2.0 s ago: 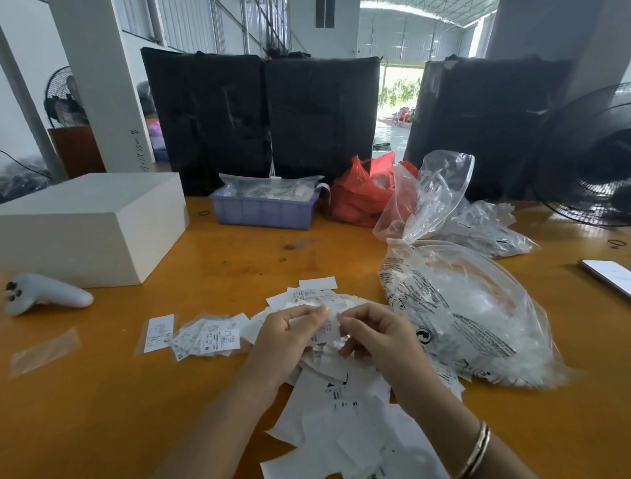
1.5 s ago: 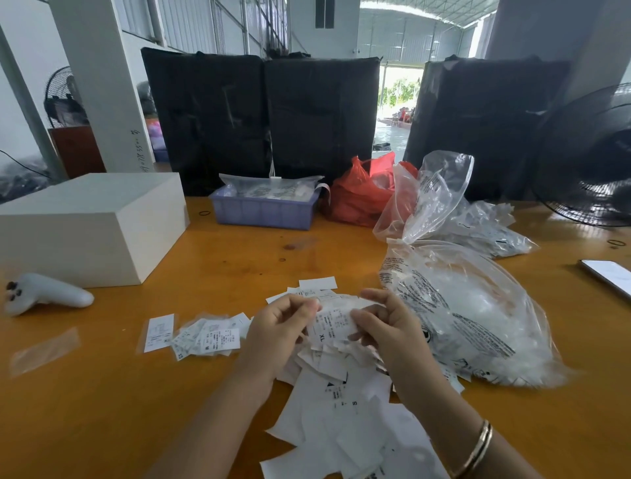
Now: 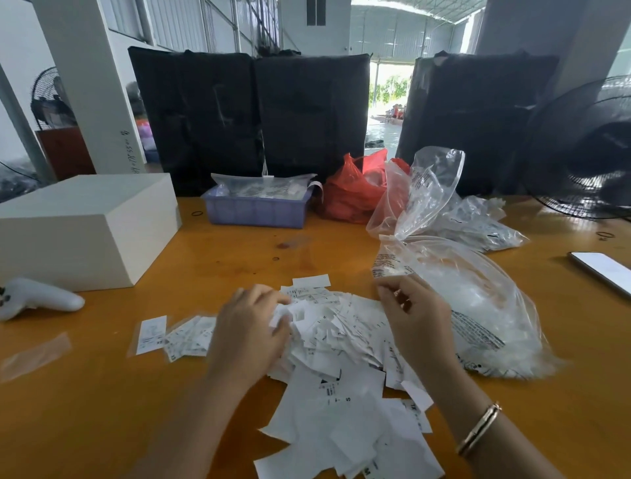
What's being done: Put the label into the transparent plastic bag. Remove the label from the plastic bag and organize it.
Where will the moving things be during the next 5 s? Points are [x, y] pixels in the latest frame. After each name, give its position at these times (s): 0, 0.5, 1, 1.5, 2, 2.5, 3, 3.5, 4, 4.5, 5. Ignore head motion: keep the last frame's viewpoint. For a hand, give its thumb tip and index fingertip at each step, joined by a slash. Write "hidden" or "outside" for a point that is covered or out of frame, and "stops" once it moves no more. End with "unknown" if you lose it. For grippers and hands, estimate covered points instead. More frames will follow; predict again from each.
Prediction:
small clear plastic bag: hidden hidden [437, 290] [333, 315] [326, 324] [321, 318] [327, 317] [290, 290] [289, 290] [318, 308] [317, 309]
white size S label: hidden hidden hidden hidden hidden hidden hidden hidden [345, 354] [356, 301] [362, 290]
left hand: [287, 309]/[288, 295] [325, 332]/[332, 317] [328, 333]/[334, 316] [328, 307]/[333, 312] [328, 308]/[314, 329] [314, 299]/[312, 307] [315, 315]/[314, 304] [276, 287]/[279, 281] [274, 286]/[278, 280] [310, 303]/[319, 300] [304, 299]/[313, 295]
right hand: [381, 287]/[372, 281] [441, 312]/[427, 308] [431, 287]/[423, 268] [340, 315]/[335, 293] [331, 320]/[330, 325] [330, 315]/[324, 324] [341, 310]/[337, 322] [321, 339]/[322, 338] [317, 346]/[321, 353] [368, 303]/[375, 297] [372, 294]/[380, 293]

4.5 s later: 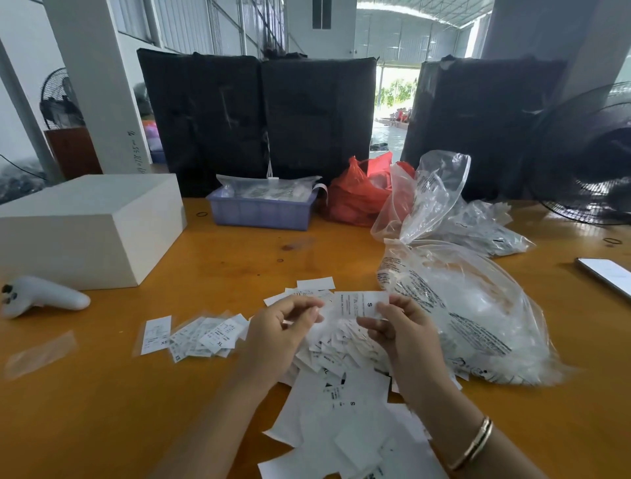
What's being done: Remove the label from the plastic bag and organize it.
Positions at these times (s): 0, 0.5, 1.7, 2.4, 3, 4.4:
small clear plastic bag: [323, 311] [322, 312] [323, 319] [324, 315] [325, 314] [206, 336]
white size S label: [361, 304] [367, 294] [335, 319] [326, 314] [326, 312] [206, 336]
left hand: [315, 306]/[324, 302] [309, 302]/[318, 298] [322, 317]/[325, 302] [317, 306]/[318, 297] [319, 309]/[320, 299] [287, 322]/[295, 306]
right hand: [373, 306]/[381, 300] [377, 297]/[385, 297] [339, 321]/[341, 320] [345, 316]/[340, 308] [335, 322]/[331, 319] [458, 316]/[445, 325]

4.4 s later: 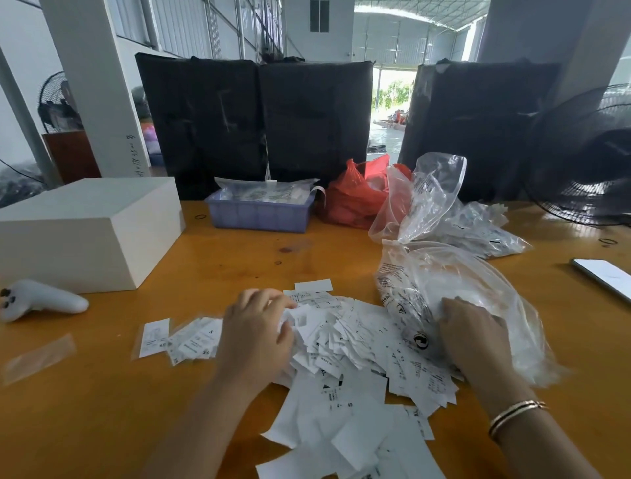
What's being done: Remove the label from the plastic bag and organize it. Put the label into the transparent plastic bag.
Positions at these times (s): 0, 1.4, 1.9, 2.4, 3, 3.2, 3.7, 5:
small clear plastic bag: hidden [333, 333] [335, 310] [328, 319] [329, 317] [317, 305] [276, 290] [289, 299]
left hand: [285, 324]/[293, 308] [327, 317]/[337, 319] [330, 322]/[336, 325] [319, 304]/[330, 309] [324, 309]/[321, 323] [323, 308]/[327, 306] [279, 289]/[284, 291] [292, 297]/[293, 297]
right hand: [455, 317]/[442, 326] [338, 310]/[345, 348] [371, 293]/[346, 331] [331, 321]/[330, 337] [332, 320]/[336, 332] [334, 317]/[339, 328] [312, 389]/[289, 379] [310, 352]/[304, 323]

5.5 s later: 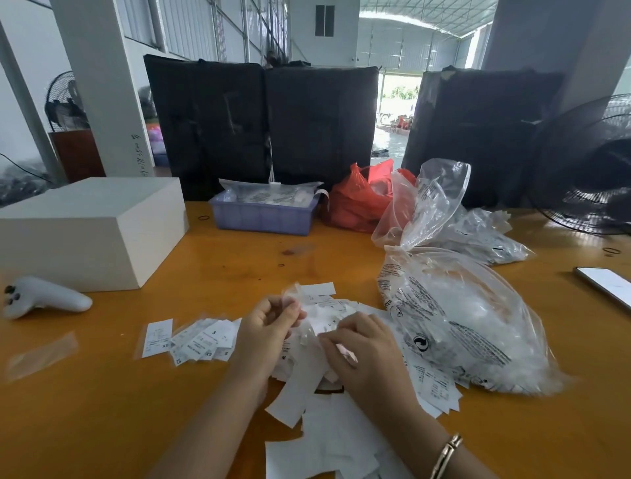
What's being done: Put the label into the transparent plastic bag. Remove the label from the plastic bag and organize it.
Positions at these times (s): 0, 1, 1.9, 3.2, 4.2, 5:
small clear plastic bag: [295, 302] [323, 319] [322, 317] [328, 318] [229, 327] [218, 340]
white size M label: [343, 351] [368, 299] [360, 304] [329, 320] [229, 327] [218, 340]
left hand: [295, 300]/[298, 301] [325, 321]/[330, 310] [319, 315]/[320, 304] [321, 311]/[320, 302] [231, 327]/[221, 304] [304, 322]/[311, 312]
right hand: [323, 334]/[323, 345] [378, 305]/[382, 305] [368, 309]/[372, 309] [332, 324]/[336, 328] [371, 310]/[367, 306] [439, 318]/[425, 303]

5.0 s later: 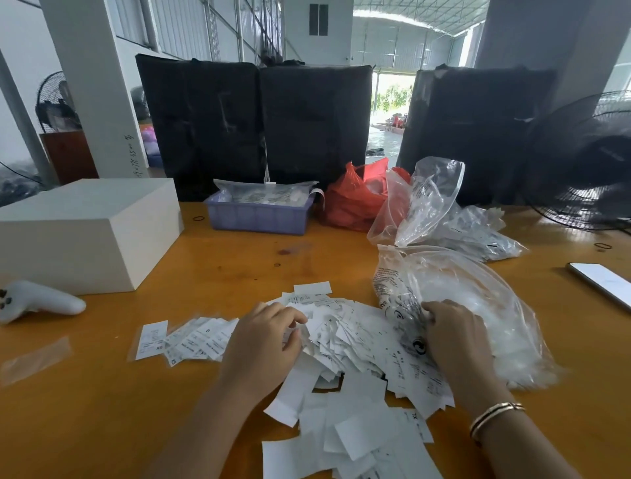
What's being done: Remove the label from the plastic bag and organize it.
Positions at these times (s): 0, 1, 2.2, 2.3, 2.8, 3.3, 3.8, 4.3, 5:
small clear plastic bag: hidden [336, 339] [276, 290] [270, 289] [277, 295] [278, 295] [272, 295] [276, 295] [284, 298]
pile of white labels: [341, 361] [341, 361] [341, 361] [341, 361] [341, 361] [320, 356] [340, 355] [351, 351] [345, 359]
left hand: [301, 322]/[308, 311] [339, 334]/[334, 333] [282, 295]/[283, 287] [273, 296]/[276, 285] [279, 301]/[286, 295] [280, 301]/[287, 295] [274, 299]/[281, 295] stops
right hand: [435, 316]/[421, 301] [336, 321]/[334, 306] [343, 327]/[337, 318] [337, 337]/[333, 316] [337, 349]/[341, 358] [314, 353]/[322, 318] [330, 343]/[327, 309] [301, 338]/[294, 310] [336, 307]/[326, 304]

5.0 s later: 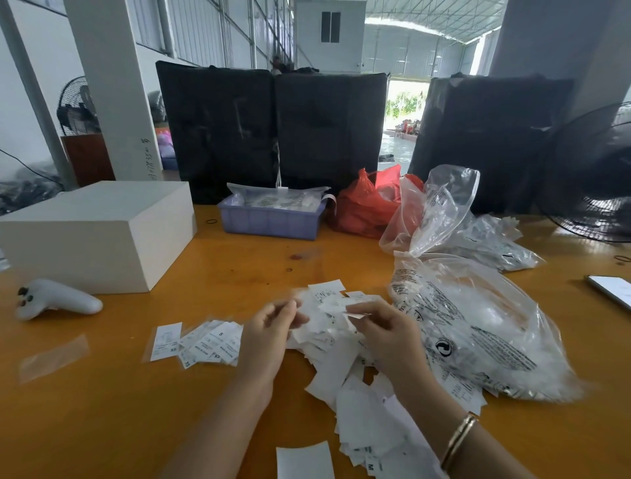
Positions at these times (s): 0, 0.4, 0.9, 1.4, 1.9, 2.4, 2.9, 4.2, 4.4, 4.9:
small clear plastic bag: [299, 304] [334, 317] [344, 321] [343, 320] [343, 318] [342, 321] [340, 320] [340, 322] stops
white size M label: [353, 311] [369, 299] [396, 314] [381, 319] [387, 316] [383, 320] [378, 321] [373, 322] [371, 323] [369, 325]
left hand: [290, 301]/[300, 300] [335, 317]/[334, 320] [343, 326]/[345, 325] [346, 327]/[349, 327] [346, 327]/[348, 327] [344, 328]/[345, 325] [339, 321]/[340, 322] [336, 316]/[332, 319] [336, 316]/[333, 319] [337, 316]/[337, 317]
right hand: [350, 315]/[342, 312] [379, 313]/[373, 299] [380, 314]/[378, 311] [371, 318]/[360, 321] [376, 314]/[366, 317] [371, 313]/[364, 320] [362, 317]/[358, 321] [357, 319]/[357, 317] [354, 322]/[353, 318] [349, 328]/[347, 320]

